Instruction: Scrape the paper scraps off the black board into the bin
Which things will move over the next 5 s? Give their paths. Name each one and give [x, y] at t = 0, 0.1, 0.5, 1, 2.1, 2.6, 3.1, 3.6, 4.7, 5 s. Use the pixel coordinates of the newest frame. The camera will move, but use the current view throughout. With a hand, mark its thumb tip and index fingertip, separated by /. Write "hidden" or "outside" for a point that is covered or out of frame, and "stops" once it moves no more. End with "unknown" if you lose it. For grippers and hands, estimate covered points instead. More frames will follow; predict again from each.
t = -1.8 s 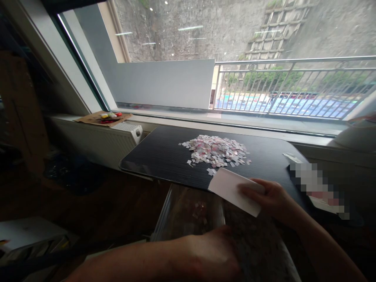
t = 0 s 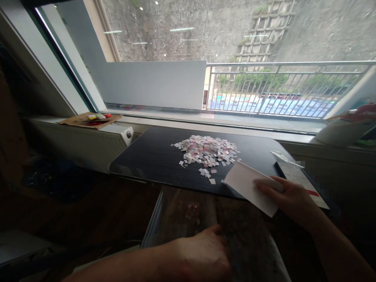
white plastic scraper: [253, 187] [254, 185] [244, 192] [236, 184] [246, 188] [240, 179] [225, 175] [232, 182] [234, 168] [233, 170]
clear plastic bin with liner: [213, 233] [213, 233] [214, 233] [214, 232] [200, 232] [199, 230] [200, 229] stops
left hand: [220, 277]/[210, 277] [219, 278]/[211, 277] [222, 276]/[211, 277] [223, 279]/[212, 278] [201, 275]/[198, 275] [200, 273]/[198, 273] [209, 268]/[203, 271] [209, 267]/[203, 270] stops
right hand: [255, 183]/[252, 186] [255, 184]/[253, 186] [243, 191]/[241, 193] [239, 185]/[236, 189] [249, 190]/[251, 193] [243, 180]/[243, 182] [230, 176]/[230, 182] [239, 183]/[240, 176] [239, 166]/[240, 164] [239, 167]/[239, 165]

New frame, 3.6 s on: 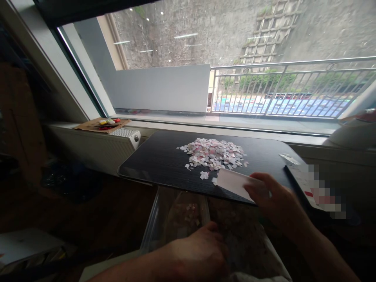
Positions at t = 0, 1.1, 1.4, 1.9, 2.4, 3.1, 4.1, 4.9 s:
white plastic scraper: [240, 186] [242, 172] [240, 173] [239, 174] [239, 173] [245, 177] [256, 183] [257, 177]
right hand: [247, 187]/[248, 180] [246, 170]/[248, 167] [246, 171]/[247, 169] [245, 171]/[245, 168] [246, 171]/[246, 168] [252, 172]/[252, 170] [264, 181]/[265, 178] [265, 175]/[266, 174]

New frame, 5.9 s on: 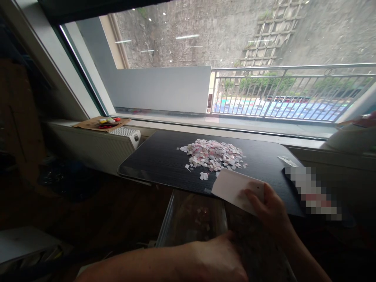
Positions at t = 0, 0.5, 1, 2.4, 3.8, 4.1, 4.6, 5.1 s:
white plastic scraper: [237, 190] [234, 186] [235, 191] [244, 171] [256, 181] [258, 180] [259, 181] [258, 189]
clear plastic bin with liner: [219, 237] [225, 239] hidden [207, 234] stops
right hand: [247, 188]/[250, 189] [239, 185]/[241, 184] [247, 186]/[249, 184] [250, 171]/[254, 169] [266, 179]/[268, 179] [267, 176]/[268, 176] [267, 178]/[268, 178] [265, 183]/[266, 183]

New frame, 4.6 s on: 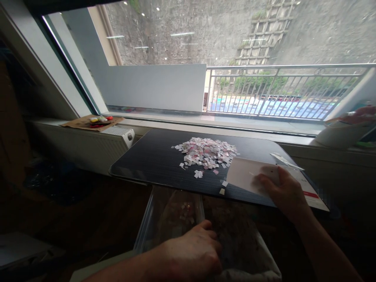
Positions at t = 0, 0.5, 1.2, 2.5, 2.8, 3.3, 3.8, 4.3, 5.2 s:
white plastic scraper: [251, 177] [250, 185] [249, 179] [230, 172] [230, 174] [228, 171] [230, 172] [238, 178] [226, 174]
clear plastic bin with liner: [203, 232] [203, 232] [209, 233] [223, 237] [214, 233] [207, 231] [208, 232] [200, 232] [199, 230]
small clump of paper scraps: [199, 174] [199, 174] [199, 174] [199, 174] [198, 176] [197, 177] [203, 181] [201, 180] [199, 179]
left hand: [209, 273]/[204, 274] [209, 274]/[204, 275] [216, 276]/[210, 280] outside/[222, 281] [220, 281]/[209, 274] [214, 279]/[205, 276] [214, 276]/[206, 276] [205, 273]/[200, 275] [206, 272]/[200, 272]
right hand: [259, 174]/[260, 174] [256, 179]/[258, 179] [254, 178]/[259, 178] [233, 173]/[238, 170] [232, 171]/[235, 167] [234, 170]/[235, 168] [236, 172]/[238, 169] [245, 176]/[246, 175] [233, 172]/[235, 170]

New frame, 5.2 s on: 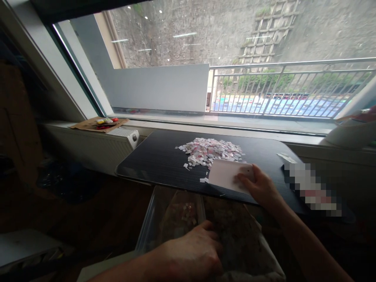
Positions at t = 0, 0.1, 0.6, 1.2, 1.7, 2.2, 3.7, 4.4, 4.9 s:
white plastic scraper: [231, 175] [232, 178] [246, 184] [226, 174] [243, 181] [245, 187] [230, 178] [226, 179] [225, 180]
small clump of paper scraps: [204, 180] [205, 181] [204, 183] [210, 187] [214, 191] [206, 191] stops
left hand: [211, 275]/[206, 274] [211, 276]/[206, 274] [211, 276]/[207, 276] [212, 272]/[207, 273] [213, 274]/[207, 275] [211, 279]/[206, 278] outside/[208, 278] stops
right hand: [238, 173]/[241, 171] [238, 174]/[241, 172] [248, 178]/[251, 178] [233, 171]/[236, 170] [250, 179]/[254, 178] [253, 183]/[255, 183] [234, 175]/[237, 172] [229, 175]/[231, 173] [227, 177]/[230, 173]

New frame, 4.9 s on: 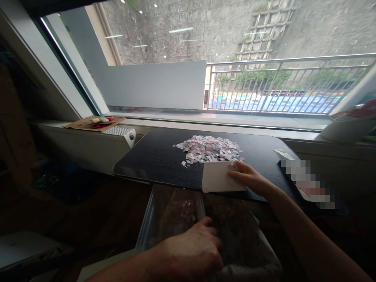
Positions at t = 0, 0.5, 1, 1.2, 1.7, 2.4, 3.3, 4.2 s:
white plastic scraper: [223, 177] [242, 179] [249, 188] [239, 177] [244, 177] [237, 171] [232, 178] [233, 178]
clear plastic bin with liner: [203, 230] [206, 230] [222, 235] [221, 235] [208, 232] [217, 233] [217, 233] [220, 232]
small clump of paper scraps: [206, 190] [225, 195] [215, 190] [215, 189] [214, 201] hidden hidden hidden
left hand: [208, 277]/[206, 272] [214, 270]/[208, 273] outside/[222, 280] outside/[219, 279] [214, 275]/[209, 276] [227, 279]/[217, 275] outside/[218, 277] outside/[216, 278]
right hand: [225, 174]/[227, 170] [244, 180]/[247, 177] [253, 184]/[255, 183] [247, 176]/[249, 173] [251, 176]/[249, 174] [242, 170]/[242, 167] [239, 179]/[239, 174] [238, 182]/[238, 177]

